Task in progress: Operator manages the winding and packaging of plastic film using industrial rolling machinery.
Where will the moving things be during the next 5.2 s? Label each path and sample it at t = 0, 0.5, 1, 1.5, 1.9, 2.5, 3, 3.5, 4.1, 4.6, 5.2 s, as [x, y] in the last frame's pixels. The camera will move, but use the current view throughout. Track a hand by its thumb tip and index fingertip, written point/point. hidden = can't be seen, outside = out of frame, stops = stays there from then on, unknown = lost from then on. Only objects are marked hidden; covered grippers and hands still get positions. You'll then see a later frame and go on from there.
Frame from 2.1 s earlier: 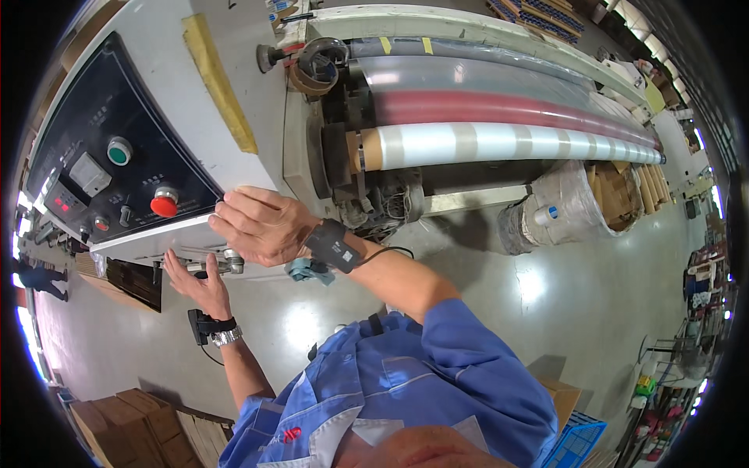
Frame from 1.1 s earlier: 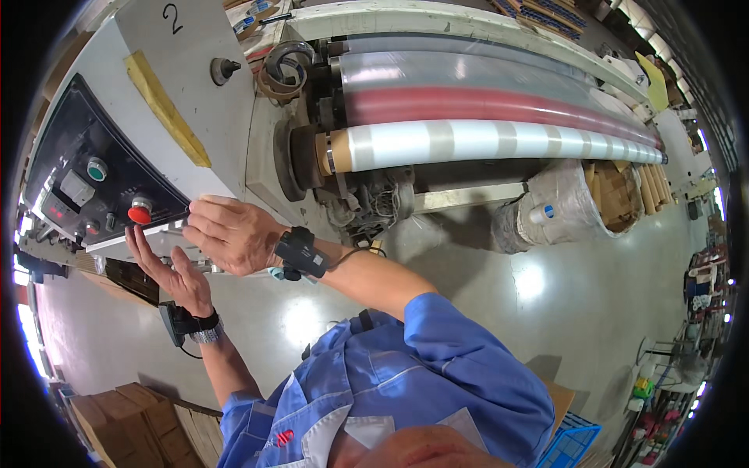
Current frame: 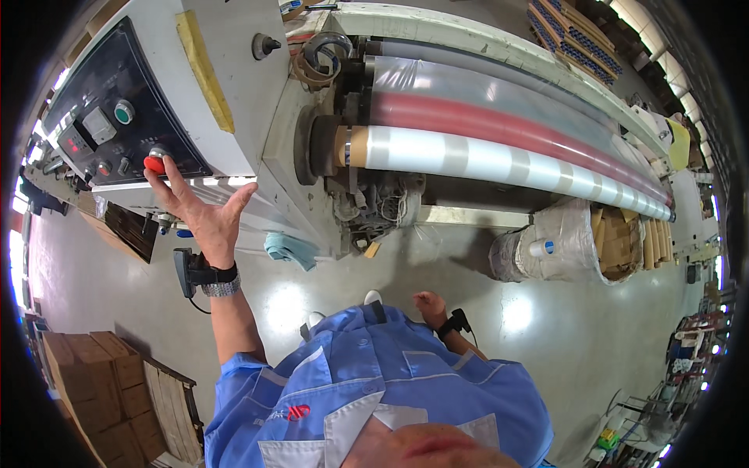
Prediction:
right hand: [415, 298]/[414, 297] [418, 304]/[415, 305] [419, 305]/[417, 304] [422, 305]/[420, 304] [424, 305]/[421, 306] [421, 308]/[421, 310] [422, 307]/[422, 307] [423, 306]/[421, 306] [426, 303]/[425, 305] [430, 300]/[428, 302] [463, 228]/[437, 208]

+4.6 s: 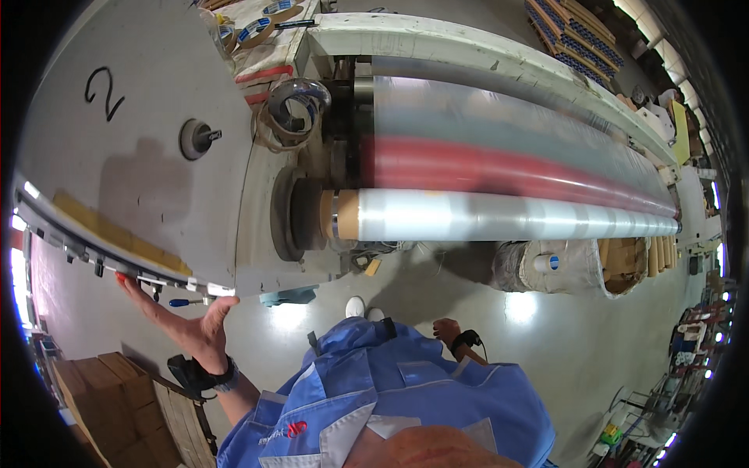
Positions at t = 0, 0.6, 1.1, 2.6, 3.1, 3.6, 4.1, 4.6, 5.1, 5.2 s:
left hand: [239, 302]/[127, 286] [341, 322]/[273, 315] [437, 156]/[403, 113] [435, 174]/[392, 134] [449, 163]/[418, 112] [443, 189]/[431, 127] [197, 349]/[196, 343] [176, 301]/[163, 299] [129, 276]/[131, 280] [126, 279]/[128, 280]
right hand: [432, 326]/[431, 327] [469, 307]/[441, 287] [513, 170]/[509, 139] [510, 182]/[508, 149] [511, 162]/[511, 133] [529, 211]/[529, 178] [531, 222]/[541, 201] [499, 212]/[517, 190] [499, 204]/[514, 182] [499, 204]/[513, 181]

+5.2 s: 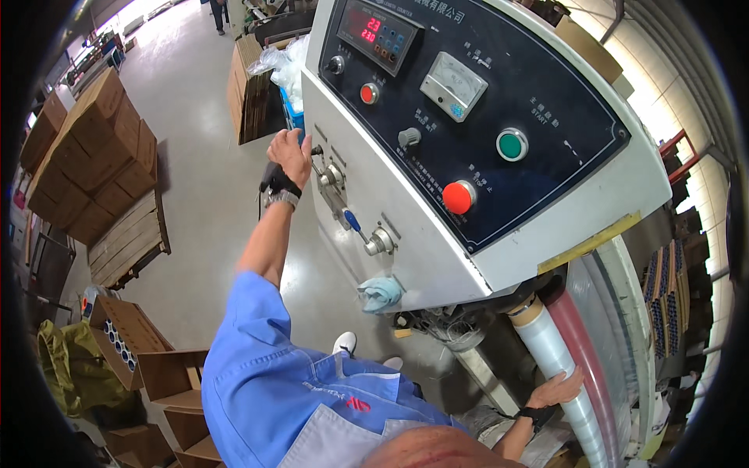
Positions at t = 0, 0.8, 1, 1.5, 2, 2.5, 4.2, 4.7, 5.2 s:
roll of clear plastic film: [562, 372] [567, 380] [567, 382] [580, 396] [567, 417] [578, 404] [558, 372] [562, 372] [571, 389]
clear plastic film sheet: [609, 339] [609, 339] [609, 339] [609, 339] [590, 359] [555, 309] stops
thin metal cutter blade: hidden hidden hidden hidden hidden hidden [656, 137] [658, 150] [638, 270]
blue valve lever: [351, 220] [400, 265] [391, 269] stops
left hand: [304, 137]/[302, 139] [430, 317]/[427, 315] [484, 376]/[496, 367] [543, 362]/[566, 355] [523, 362]/[551, 346] [530, 381]/[554, 352] [535, 367]/[557, 355] stops
right hand: [564, 372]/[579, 367] [558, 373]/[577, 369] [554, 371]/[572, 371] [615, 381]/[619, 377] [612, 377]/[621, 371] [576, 415]/[586, 409] [668, 170]/[664, 136] [655, 172]/[659, 157] [652, 283]/[651, 276]

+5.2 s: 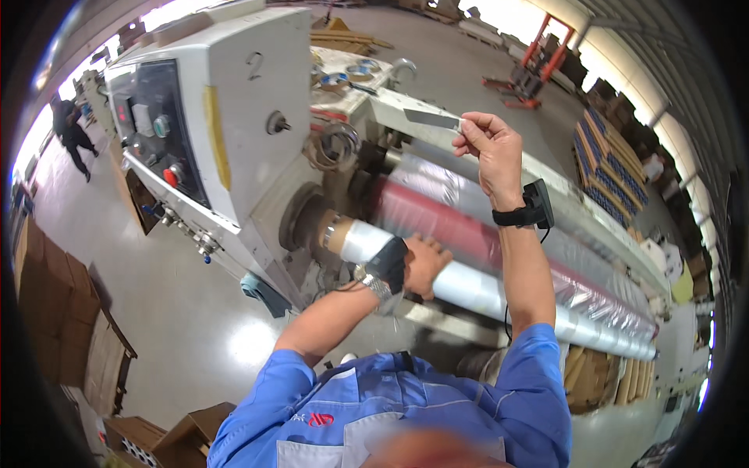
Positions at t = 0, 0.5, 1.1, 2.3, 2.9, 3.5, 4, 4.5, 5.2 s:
roll of clear plastic film: [474, 290] [475, 287] [475, 287] [475, 287] [475, 287] [475, 287] [475, 287] [475, 287] [551, 313]
clear plastic film sheet: [486, 216] [486, 216] [486, 216] [478, 229] [515, 257] [591, 299] [605, 292] [584, 271] hidden
thin metal cutter blade: [433, 119] [455, 224] [445, 245] [388, 228] hidden hidden hidden [592, 211] hidden
left hand: [426, 294]/[445, 259] [417, 230]/[413, 210] [433, 252]/[435, 245] [372, 211]/[369, 205] [324, 197]/[322, 196] [538, 253]/[539, 241] [569, 296]/[563, 288] [569, 318]/[566, 298] [574, 326]/[566, 306]
right hand: [468, 120]/[465, 116] [476, 229]/[477, 227] [453, 254]/[455, 248] [400, 230]/[391, 226] [562, 308]/[557, 306] [628, 343]/[625, 340] [661, 336]/[662, 332] [599, 219]/[595, 212] [586, 340]/[598, 317]

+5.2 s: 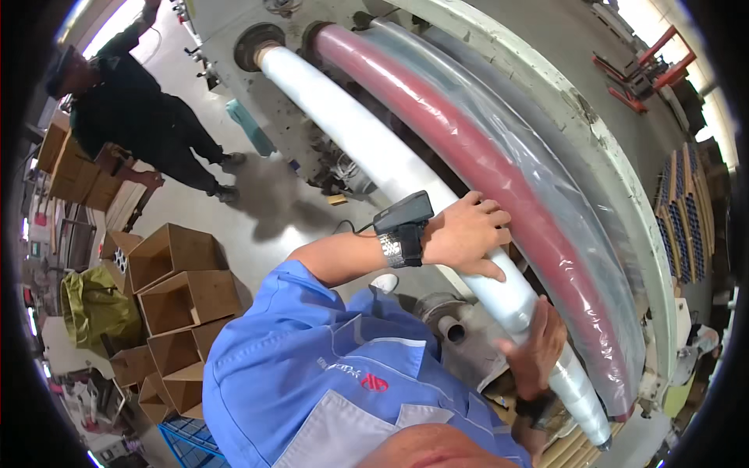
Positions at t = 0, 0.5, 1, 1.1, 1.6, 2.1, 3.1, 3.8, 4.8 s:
roll of clear plastic film: [451, 216] [432, 191] [411, 166] [408, 166] [422, 179] [448, 211] [490, 260] [533, 311] [555, 373]
clear plastic film sheet: hidden hidden hidden hidden [320, 105] [327, 125] [421, 219] [500, 308] [537, 379]
left hand: [497, 278]/[501, 239] [318, 132]/[312, 125] [277, 82]/[278, 82] [274, 83]/[276, 82] [331, 122]/[340, 134] [288, 118]/[299, 133] [437, 243]/[439, 249] [436, 242]/[443, 240] [503, 333]/[504, 342]
right hand: [519, 327]/[550, 300] [507, 321]/[536, 275] [511, 328]/[536, 287] [509, 331]/[536, 288] [515, 333]/[539, 290] [508, 323]/[528, 277] [511, 366]/[521, 361] [563, 389]/[564, 382] [563, 411]/[565, 407]

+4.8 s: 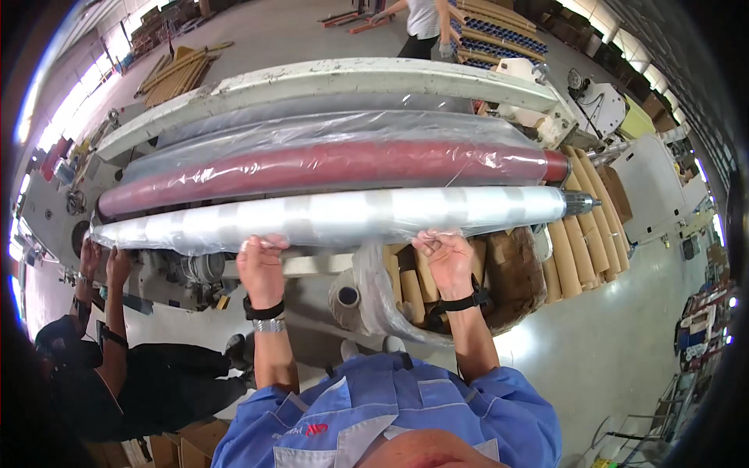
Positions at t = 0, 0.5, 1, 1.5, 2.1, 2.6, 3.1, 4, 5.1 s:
roll of clear plastic film: [345, 218] [403, 204] [421, 207] [355, 214] [291, 298] [392, 250] [439, 208] [508, 194] [494, 199]
clear plastic film sheet: [339, 240] [441, 232] [478, 242] [402, 303] [338, 396] [408, 394] [407, 313] [457, 250] [457, 250]
left hand: [250, 240]/[264, 244] [286, 216]/[298, 216] [292, 241]/[302, 243] [309, 303]/[321, 307] [338, 409]/[348, 410] [311, 442]/[324, 445] [275, 462]/[282, 460] [522, 226]/[530, 187] [538, 213]/[530, 181]
right hand: [447, 234]/[442, 229] [508, 210]/[492, 216] [523, 232]/[515, 248] [519, 294]/[515, 312] [499, 382]/[495, 396] [537, 297]/[518, 290] [462, 214]/[450, 206] [514, 192]/[509, 185] [500, 221]/[493, 218]

